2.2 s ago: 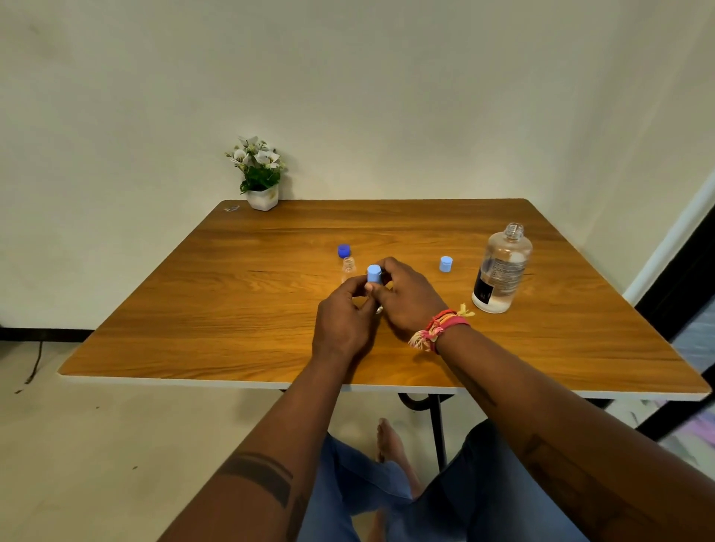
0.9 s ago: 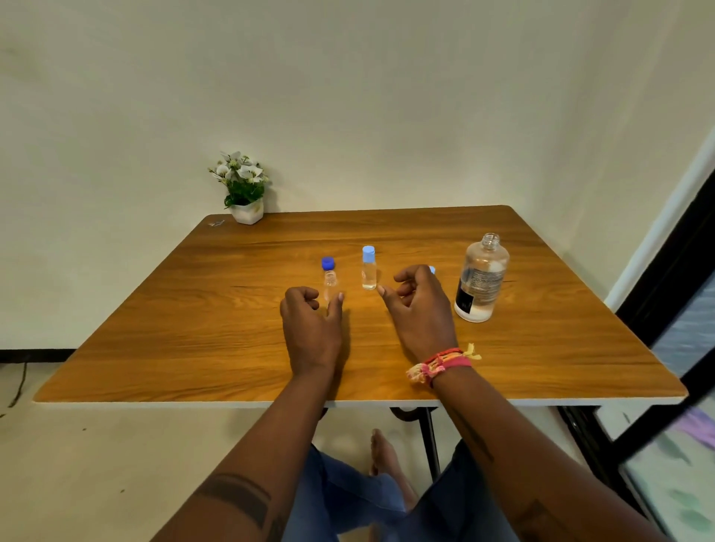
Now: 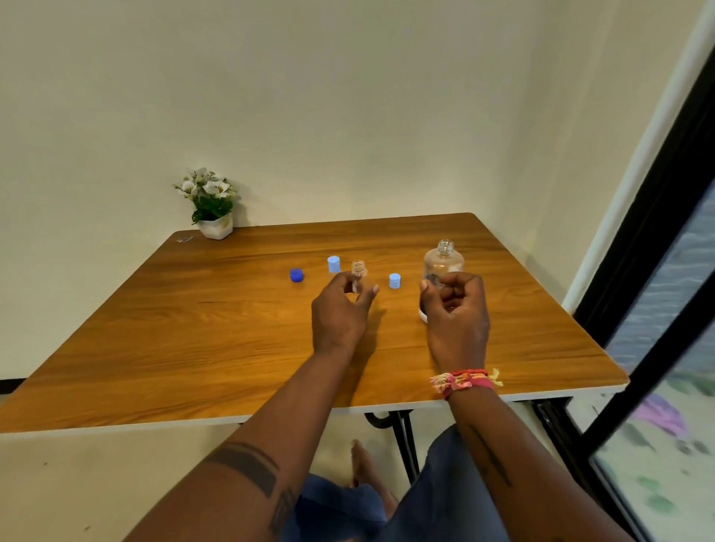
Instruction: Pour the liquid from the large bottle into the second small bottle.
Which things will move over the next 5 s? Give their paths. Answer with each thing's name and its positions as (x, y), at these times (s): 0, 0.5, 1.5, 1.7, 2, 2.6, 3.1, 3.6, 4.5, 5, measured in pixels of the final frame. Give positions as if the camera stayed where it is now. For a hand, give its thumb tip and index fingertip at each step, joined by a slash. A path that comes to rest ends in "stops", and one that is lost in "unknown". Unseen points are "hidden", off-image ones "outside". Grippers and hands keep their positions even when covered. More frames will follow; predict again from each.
large clear labelled bottle: (442, 278) (431, 283) (416, 247) (415, 248) (416, 252) (417, 249) stops
right hand: (426, 280)/(446, 276) (407, 290)/(435, 266) (412, 276)/(416, 218) (414, 279)/(416, 221) (419, 281)/(416, 223) (426, 278)/(418, 221) (428, 276)/(419, 219) (431, 272)/(419, 217) stops

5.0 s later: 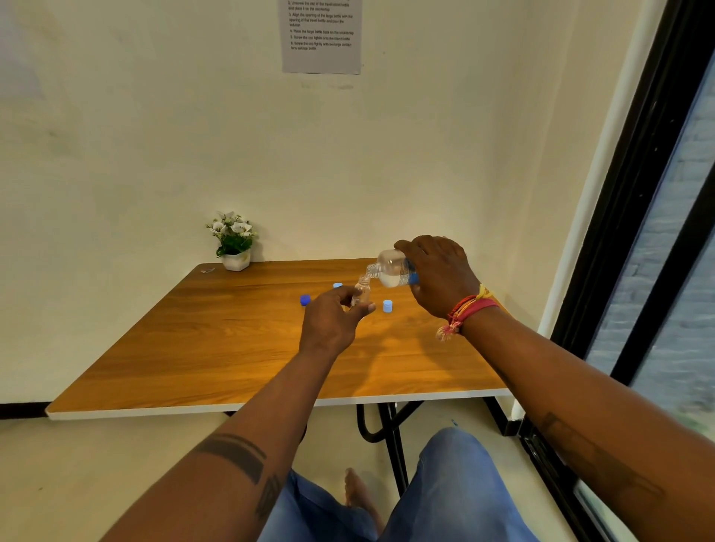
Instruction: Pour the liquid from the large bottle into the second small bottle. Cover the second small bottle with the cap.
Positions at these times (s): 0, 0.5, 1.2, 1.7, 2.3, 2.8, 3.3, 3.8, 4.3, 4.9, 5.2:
small clear bottle: (361, 292) (362, 291) (363, 296) (362, 302) (367, 299) (384, 304) (373, 311) (352, 310) (353, 315) stops
light blue cap: (388, 305) (388, 305) (388, 305) (388, 305) (388, 305) (388, 305) (388, 305) (386, 301) (364, 295) (355, 299) (351, 302)
large clear labelled bottle: (403, 268) (405, 268) (405, 272) (404, 277) (403, 286) (444, 301) stops
left hand: (372, 302)/(358, 289) (372, 301)/(362, 290) (372, 305)/(365, 292) (372, 310)/(364, 297) (379, 307)/(371, 296) (392, 309)/(384, 299) (383, 316)/(373, 306) (361, 315)/(352, 308) stops
right hand: (413, 286)/(404, 246) (415, 287)/(404, 246) (413, 293)/(404, 252) (413, 297)/(404, 257) (400, 310)/(403, 273) (419, 307)/(446, 290) (422, 315)/(451, 309) (384, 318)/(385, 304) (361, 297)/(360, 289) (347, 300)/(356, 300) (351, 306)/(346, 305)

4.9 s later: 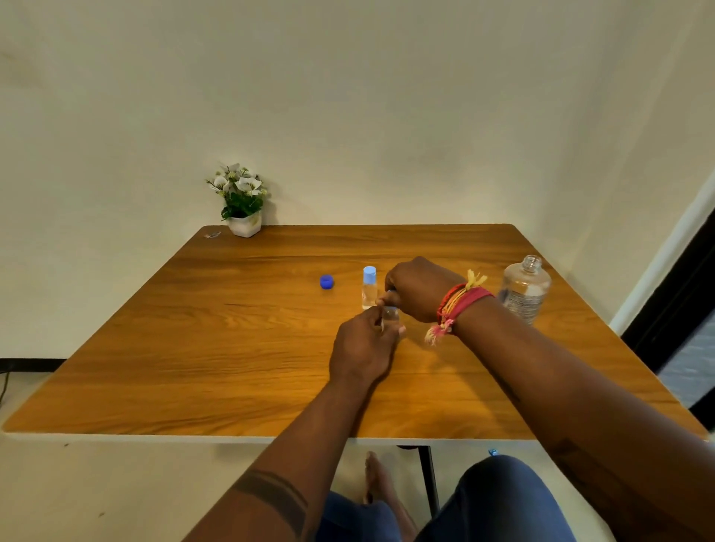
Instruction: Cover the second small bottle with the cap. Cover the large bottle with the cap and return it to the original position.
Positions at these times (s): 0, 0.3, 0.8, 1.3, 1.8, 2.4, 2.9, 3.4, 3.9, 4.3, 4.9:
small clear bottle: (390, 318) (391, 321) (391, 318) (392, 318) (392, 319) (393, 319) (394, 317) (392, 291) stops
light blue cap: (395, 295) (389, 298) (393, 299) (394, 299) (394, 301) (395, 299) (396, 301) (394, 272) stops
left hand: (402, 320)/(391, 307) (399, 320)/(390, 306) (399, 322)/(397, 314) (399, 321)/(395, 308) (392, 324)/(396, 315) (399, 318)/(395, 310) (397, 321)/(396, 306) (336, 280)/(330, 278) (324, 292)/(318, 291) (296, 283)/(297, 283) (301, 264)/(304, 267)
right hand: (383, 294)/(395, 293) (389, 304)/(382, 301) (388, 316)/(379, 278) (386, 309)/(396, 297) (377, 315)/(392, 287) (388, 304)/(392, 293) (388, 317)/(392, 301) (388, 286)/(396, 272) (348, 309)/(364, 298) (311, 296)/(313, 270) (311, 293)/(319, 283)

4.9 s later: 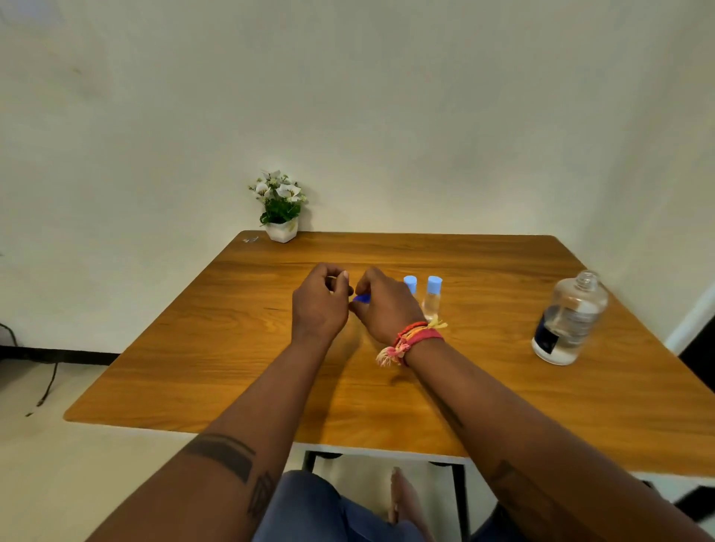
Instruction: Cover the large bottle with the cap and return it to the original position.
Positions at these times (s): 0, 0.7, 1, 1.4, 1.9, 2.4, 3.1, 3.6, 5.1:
dark blue cap: (363, 297) (619, 256) (590, 268) stops
left hand: (343, 271)/(345, 275) (611, 285)/(578, 251) (616, 315)/(582, 271) (605, 316)/(586, 279) (601, 315)/(583, 276) (596, 320)/(582, 277) (597, 322)/(584, 274) (608, 314)/(583, 274) (608, 313)/(583, 275)
right hand: (352, 301)/(360, 291) (618, 265)/(613, 241) (592, 274)/(585, 255) (571, 273)/(594, 261) (585, 272)/(582, 254) (585, 272)/(605, 247) (576, 283)/(608, 255) (591, 278)/(584, 258) (591, 273)/(596, 240)

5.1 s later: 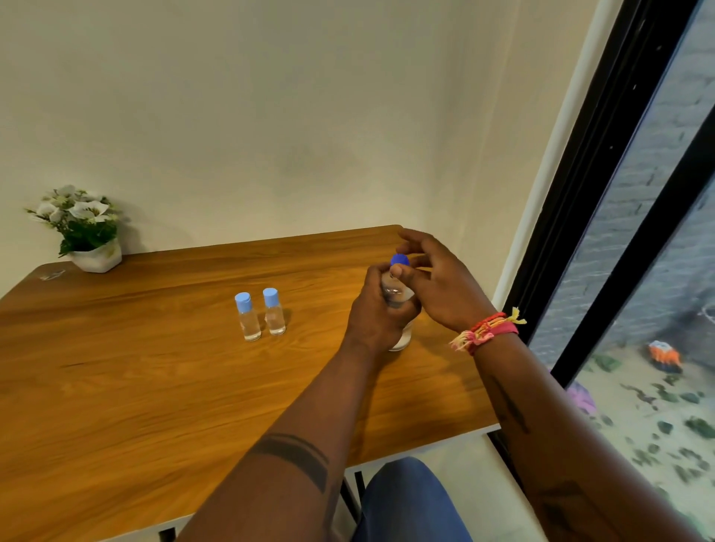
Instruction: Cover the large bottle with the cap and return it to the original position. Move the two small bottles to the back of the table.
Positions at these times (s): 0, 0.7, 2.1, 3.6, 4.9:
large clear labelled bottle: (398, 304) (398, 305) (302, 272) (156, 229) (160, 234)
dark blue cap: (399, 260) (399, 259) (294, 204) (150, 198) (146, 200)
left hand: (421, 297)/(398, 266) (419, 301)/(396, 267) (317, 246)/(262, 204) (114, 248)/(114, 245) (188, 247)/(192, 252)
right hand: (397, 265)/(399, 233) (390, 264)/(400, 256) (287, 276)/(304, 245) (136, 232)/(165, 216) (254, 228)/(243, 221)

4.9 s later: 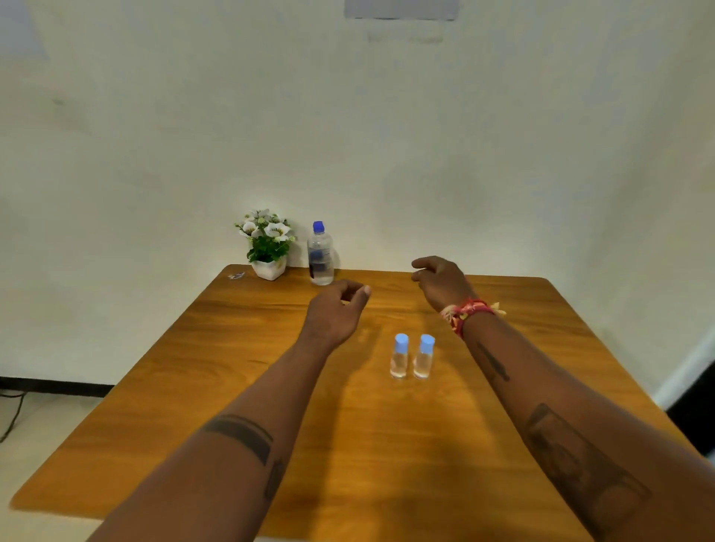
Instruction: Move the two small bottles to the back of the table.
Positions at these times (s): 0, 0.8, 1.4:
small clear bottle with light blue cap: (400, 355) (409, 347) (507, 266)
small clear bottle: (423, 360) (433, 350) (531, 276)
light blue cap: (427, 343) (440, 333) (542, 260)
left hand: (368, 286)/(365, 288) (419, 351)/(409, 338) (515, 273)/(501, 266)
right hand: (421, 274)/(410, 264) (431, 352)/(434, 340) (530, 274)/(536, 269)

